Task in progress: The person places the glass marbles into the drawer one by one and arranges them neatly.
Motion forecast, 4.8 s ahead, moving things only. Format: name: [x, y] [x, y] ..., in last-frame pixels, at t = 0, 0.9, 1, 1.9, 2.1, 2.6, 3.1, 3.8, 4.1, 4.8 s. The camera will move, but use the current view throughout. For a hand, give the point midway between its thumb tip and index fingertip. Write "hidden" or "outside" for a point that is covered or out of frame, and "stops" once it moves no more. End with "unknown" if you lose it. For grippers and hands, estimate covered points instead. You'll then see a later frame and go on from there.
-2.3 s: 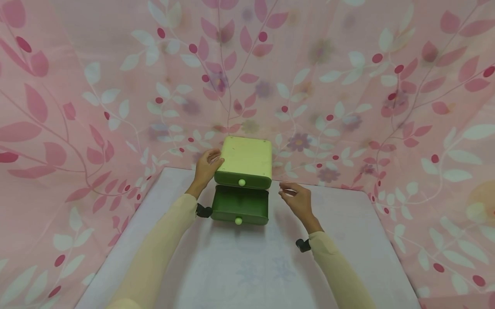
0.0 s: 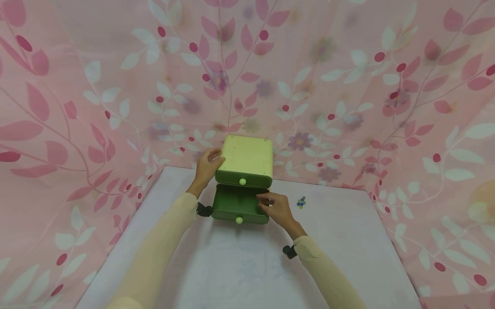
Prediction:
dark glass marble: [258, 202] [255, 203] [255, 203] [254, 205] [254, 205] [254, 207] [255, 211] hidden hidden hidden
right hand: [256, 202] [253, 204] [252, 204] [252, 207] [251, 207] [252, 209] [252, 209] [251, 206] [251, 203] [268, 197]

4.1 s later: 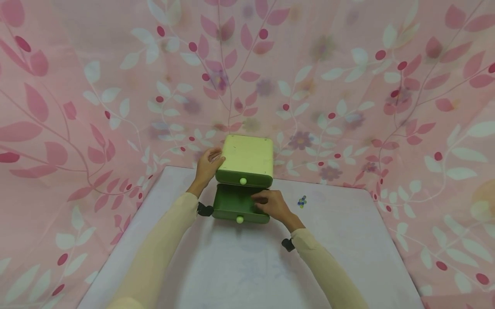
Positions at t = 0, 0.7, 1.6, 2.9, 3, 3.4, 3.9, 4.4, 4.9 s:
right hand: [251, 202] [268, 197] [298, 197] [302, 205] [302, 205] [301, 207] [301, 208] [301, 207] [299, 201]

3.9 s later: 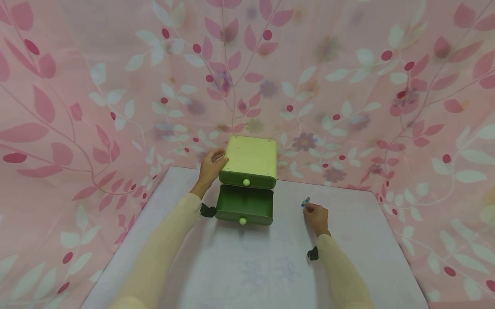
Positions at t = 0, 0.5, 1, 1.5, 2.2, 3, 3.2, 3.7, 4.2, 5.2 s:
pale glass marble: hidden hidden [304, 204] [300, 199] [294, 193] [286, 192] [283, 193] [277, 194] [270, 197] [262, 204]
right hand: [304, 210] [305, 209] [303, 203] [299, 197] [293, 191] [285, 191] [283, 192] [276, 194] [269, 197] [260, 206]

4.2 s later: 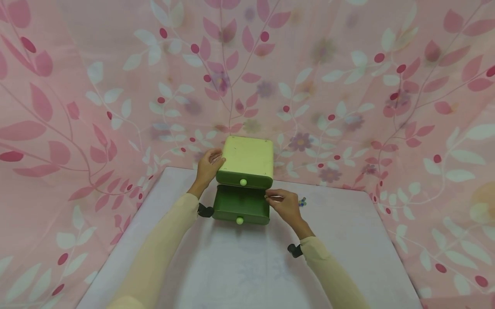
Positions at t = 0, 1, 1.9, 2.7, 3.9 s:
pale glass marble: [267, 197] [259, 203] [258, 207] [257, 209] [257, 211]
right hand: [266, 197] [257, 205] [256, 209] [256, 211] [256, 214]

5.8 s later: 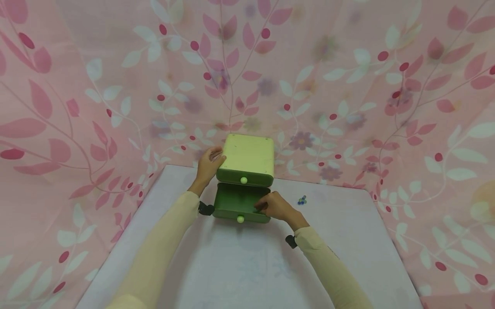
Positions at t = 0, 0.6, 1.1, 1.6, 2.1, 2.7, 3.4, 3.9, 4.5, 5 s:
right hand: [256, 211] [256, 207] [263, 201] [277, 196] [292, 198] [298, 201] [297, 203] stops

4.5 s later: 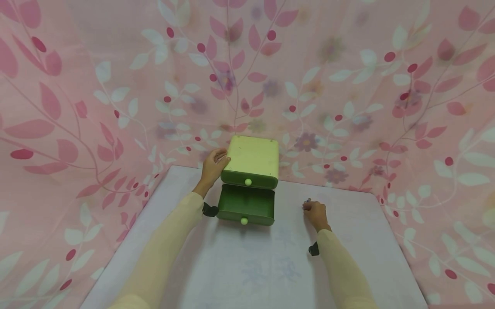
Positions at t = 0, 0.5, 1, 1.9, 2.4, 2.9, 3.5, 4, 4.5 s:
dark glass marble: hidden [305, 207] [304, 205] [296, 194] [288, 191] [281, 191] [273, 194] [267, 198] [265, 202]
right hand: [304, 210] [304, 208] [303, 204] [293, 192] [286, 190] [279, 190] [270, 194] [266, 198] [263, 202]

